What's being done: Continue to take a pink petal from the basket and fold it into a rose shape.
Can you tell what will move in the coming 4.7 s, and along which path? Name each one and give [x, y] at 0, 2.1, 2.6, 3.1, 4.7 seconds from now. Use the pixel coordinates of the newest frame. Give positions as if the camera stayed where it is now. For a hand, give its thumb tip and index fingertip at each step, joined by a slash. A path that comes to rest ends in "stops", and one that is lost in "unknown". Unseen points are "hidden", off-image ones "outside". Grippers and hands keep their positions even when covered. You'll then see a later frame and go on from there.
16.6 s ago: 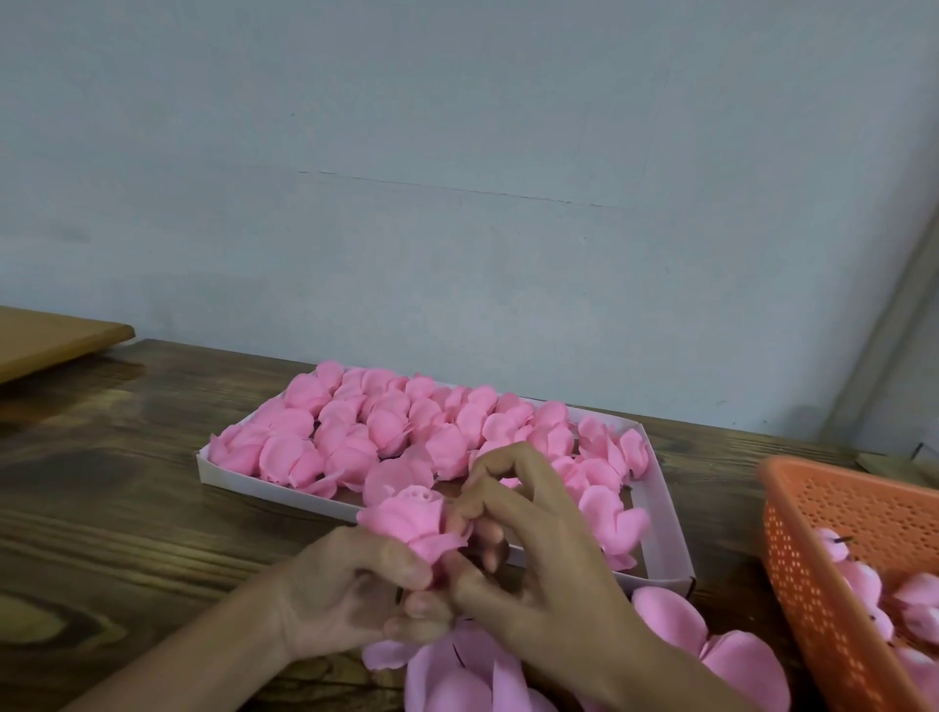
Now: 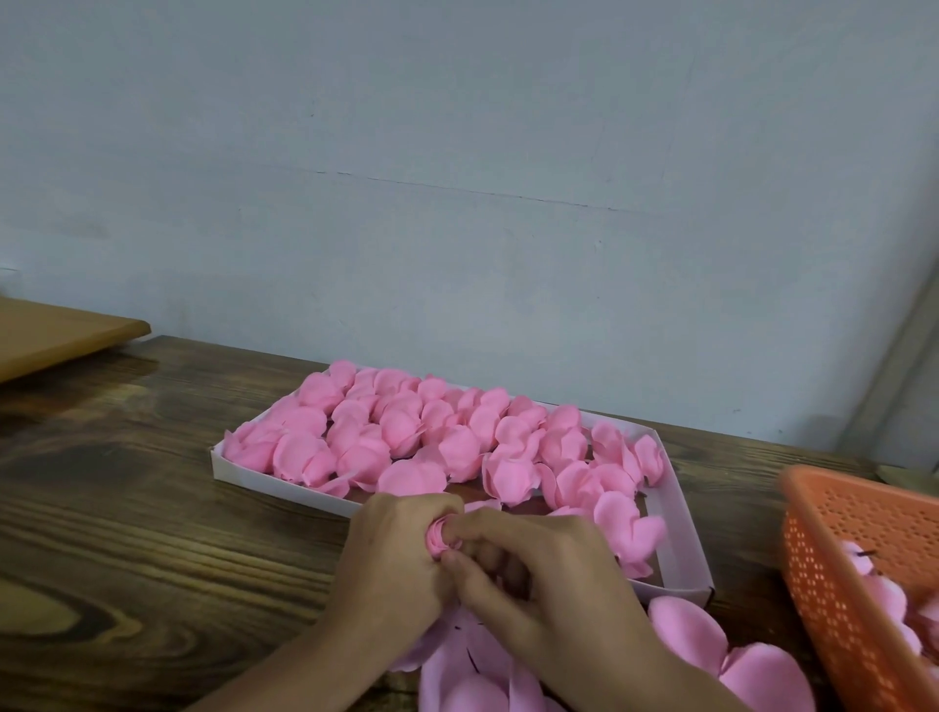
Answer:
pink folded foam rose: [442, 534] [470, 526] [473, 522] [518, 470] [465, 484]
right hand: [449, 558]/[436, 538] [458, 550]/[456, 510] [467, 536]/[461, 492] [516, 474]/[516, 470] [553, 450]/[530, 491]

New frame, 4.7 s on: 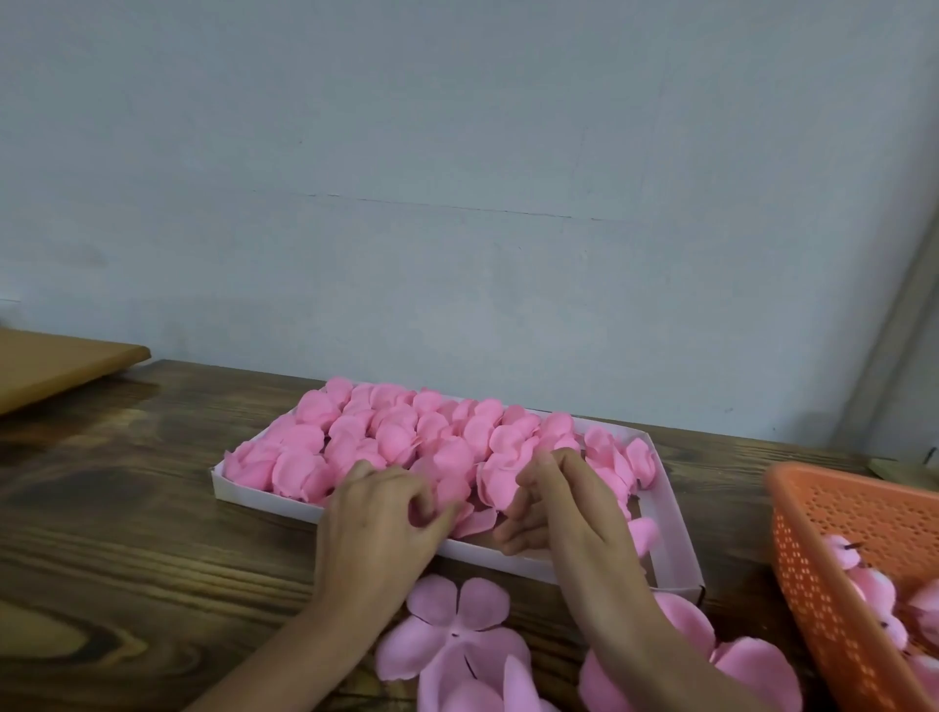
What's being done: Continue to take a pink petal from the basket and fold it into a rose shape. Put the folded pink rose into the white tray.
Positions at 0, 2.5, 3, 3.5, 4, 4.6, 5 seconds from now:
pink five-lobed petal piece: [453, 633] hidden hidden hidden hidden [421, 513] [417, 513]

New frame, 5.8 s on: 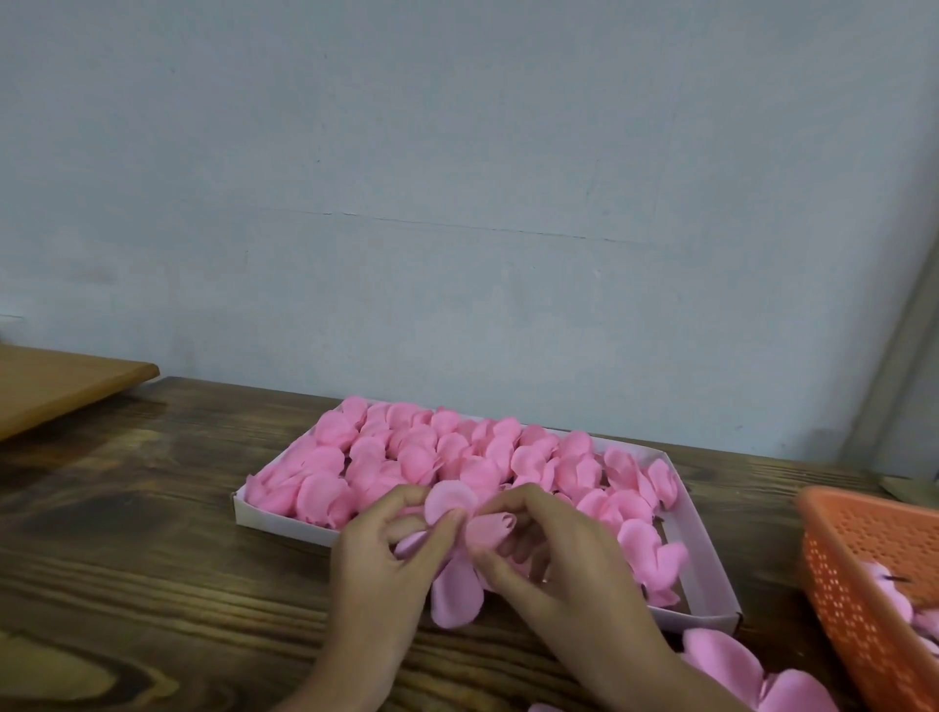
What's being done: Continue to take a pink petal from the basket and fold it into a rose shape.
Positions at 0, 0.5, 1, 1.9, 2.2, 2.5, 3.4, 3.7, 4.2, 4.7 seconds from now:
pink five-lobed petal piece: [456, 549] [464, 556] [469, 564] [486, 563] [484, 557] [484, 552] [495, 583] [494, 571] [476, 553] [467, 549]
pink bud with dark stem: [489, 530] [485, 540] [482, 534] [499, 508] [503, 506] [504, 503] [493, 526] [483, 517] [461, 501] [466, 508]
left hand: [459, 515]/[458, 503] [469, 518]/[478, 505] [470, 513]/[489, 507] [485, 537]/[492, 495] [491, 530]/[487, 488] [491, 530]/[487, 491] [494, 534]/[478, 516] [484, 520]/[487, 494] [446, 494]/[458, 483] [454, 501]/[470, 493]
right hand: [476, 555]/[483, 528] [469, 562]/[489, 533] [472, 559]/[491, 530] [486, 529]/[507, 496] [491, 527]/[516, 496] [492, 525]/[514, 491] [490, 538]/[496, 516] [487, 530]/[503, 510] [498, 585]/[459, 536] [463, 559]/[450, 569]

